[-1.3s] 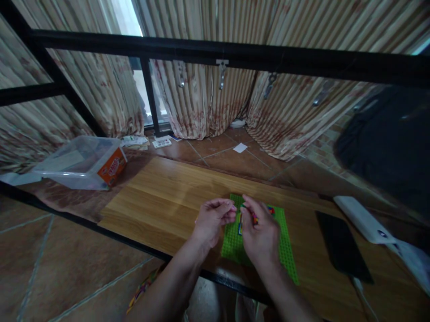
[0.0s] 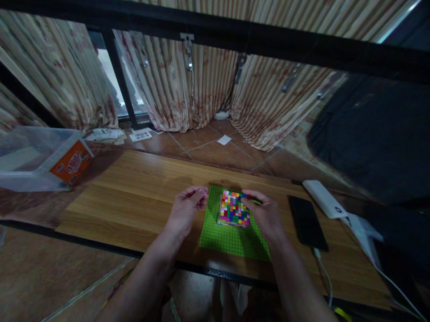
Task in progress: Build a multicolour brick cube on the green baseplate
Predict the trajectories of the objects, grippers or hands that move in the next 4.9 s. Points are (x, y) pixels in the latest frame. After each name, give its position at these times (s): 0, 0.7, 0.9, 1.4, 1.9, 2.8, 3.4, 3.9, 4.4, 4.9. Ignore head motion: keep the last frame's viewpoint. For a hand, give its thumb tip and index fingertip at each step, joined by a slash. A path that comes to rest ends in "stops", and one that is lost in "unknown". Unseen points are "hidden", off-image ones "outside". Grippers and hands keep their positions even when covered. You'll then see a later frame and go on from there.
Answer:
small pink brick: (206, 191) (205, 190) (205, 191) (207, 192) (224, 196) (255, 189) (244, 197) (238, 198) (238, 198) hidden
left hand: (207, 191)/(207, 192) (206, 190)/(207, 192) (207, 191)/(207, 193) (209, 191)/(209, 193) (217, 193)/(216, 195) (217, 199)/(218, 199) (219, 202)/(222, 202) (217, 201)/(220, 201) (216, 202)/(219, 200) (210, 197)/(211, 196)
right hand: (241, 197)/(241, 192) (242, 194)/(242, 192) (241, 195)/(240, 193) (243, 194)/(241, 192) (228, 200)/(223, 195) (253, 192)/(253, 189) (244, 198)/(243, 198) (239, 197)/(238, 198) (238, 197)/(238, 195) (241, 194)/(239, 193)

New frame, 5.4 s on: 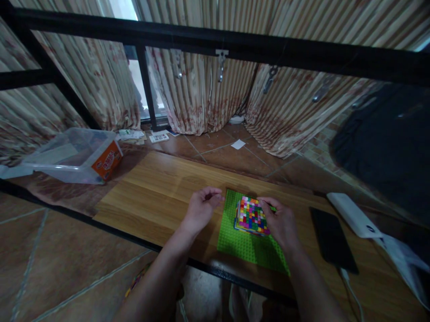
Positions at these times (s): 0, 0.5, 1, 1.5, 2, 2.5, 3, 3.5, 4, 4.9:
small yellow brick: hidden hidden (205, 211) (216, 203) (235, 201) (273, 195) (269, 209) (265, 209) hidden hidden
left hand: (223, 195)/(222, 194) (201, 185)/(200, 184) (196, 186)/(196, 185) (215, 202)/(218, 204) (236, 203)/(235, 203) (241, 202)/(241, 201) (235, 199)/(235, 197) stops
right hand: (261, 201)/(256, 202) (215, 214)/(208, 213) (209, 212)/(202, 212) (218, 207)/(213, 201) (237, 202)/(233, 198) (277, 199)/(271, 196) (272, 211)/(267, 212) (269, 209)/(265, 210) (271, 206)/(271, 201) (265, 205)/(262, 204)

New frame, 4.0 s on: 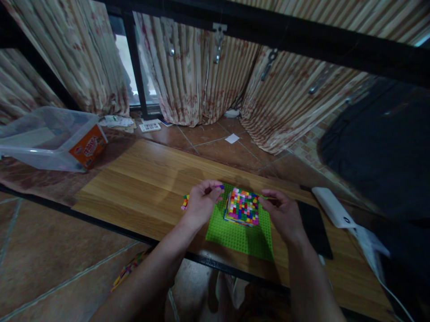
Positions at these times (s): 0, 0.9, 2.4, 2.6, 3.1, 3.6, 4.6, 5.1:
small purple brick: (222, 188) (224, 189) (236, 194) (257, 191) (253, 200) (252, 200) hidden hidden
left hand: (224, 190)/(224, 188) (225, 191)/(226, 189) (237, 198)/(239, 199) (233, 196)/(234, 196) (231, 194)/(231, 193) (230, 193)/(230, 189) (238, 198)/(239, 191) (242, 202)/(243, 193)
right hand: (259, 198)/(260, 193) (254, 197)/(251, 196) (240, 198)/(238, 198) (260, 194)/(255, 193) (256, 201)/(253, 202) (255, 198)/(254, 201) (254, 198)/(247, 194) (246, 200)/(241, 199)

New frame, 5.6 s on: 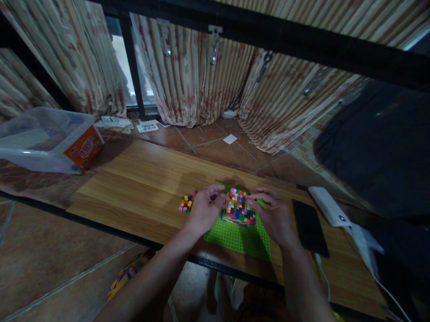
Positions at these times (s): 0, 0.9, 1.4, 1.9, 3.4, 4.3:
left hand: (225, 195)/(227, 189) (204, 181)/(203, 177) (186, 202)/(196, 200) (188, 203)/(197, 202) (238, 197)/(241, 182) (237, 204)/(242, 196)
right hand: (250, 199)/(248, 199) (246, 198)/(249, 193) (251, 196)/(252, 192) (256, 192)/(256, 190) (248, 196)/(243, 195) (248, 195)/(245, 194)

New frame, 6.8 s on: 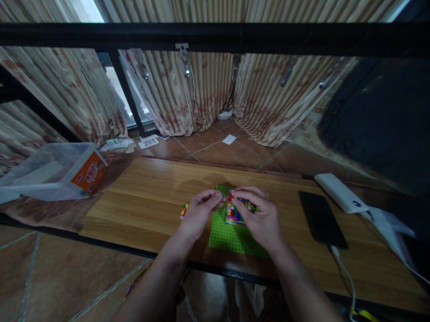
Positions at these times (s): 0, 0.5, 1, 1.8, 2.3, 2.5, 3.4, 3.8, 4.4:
small green brick: (223, 197) (229, 196) (245, 196) (246, 197) hidden hidden hidden hidden hidden
small light pink brick: hidden hidden hidden hidden hidden hidden (184, 219) (209, 203) (241, 197)
left hand: (224, 196)/(224, 199) (231, 199)/(232, 203) (222, 194)/(224, 198) (218, 193)/(219, 197) (206, 189)/(208, 192) (190, 182)/(192, 185) (171, 180)/(173, 183) (188, 202)/(190, 199) (187, 205)/(194, 205)
right hand: (236, 200)/(231, 196) (234, 200)/(228, 195) (247, 197)/(244, 195) (242, 198)/(245, 193) (257, 189)/(259, 185) (246, 192)/(247, 189) (191, 223)/(185, 224) (212, 209)/(209, 204) (244, 198)/(243, 197)

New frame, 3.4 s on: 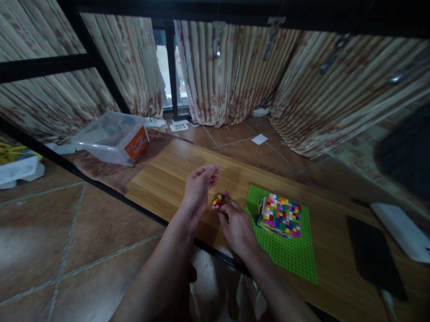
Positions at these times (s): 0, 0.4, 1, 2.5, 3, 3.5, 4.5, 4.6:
small light pink brick: (216, 207) (252, 200) (286, 203) (279, 202) hidden hidden hidden hidden
small yellow brick: hidden hidden hidden (220, 197) (220, 196) (239, 189) (266, 198) (268, 198)
left hand: (218, 167)/(218, 170) (224, 192)/(227, 190) (220, 195)/(226, 196) (216, 202)/(226, 200) (216, 199)/(223, 200) (238, 191)/(239, 189) (266, 202)/(265, 197) (268, 202)/(266, 197)
right hand: (223, 213)/(216, 213) (255, 207)/(251, 200) (291, 205)/(286, 203) (280, 201)/(280, 198) (301, 195)/(293, 195) (305, 196)/(297, 194) (288, 198)/(283, 195) (301, 195)/(291, 193)

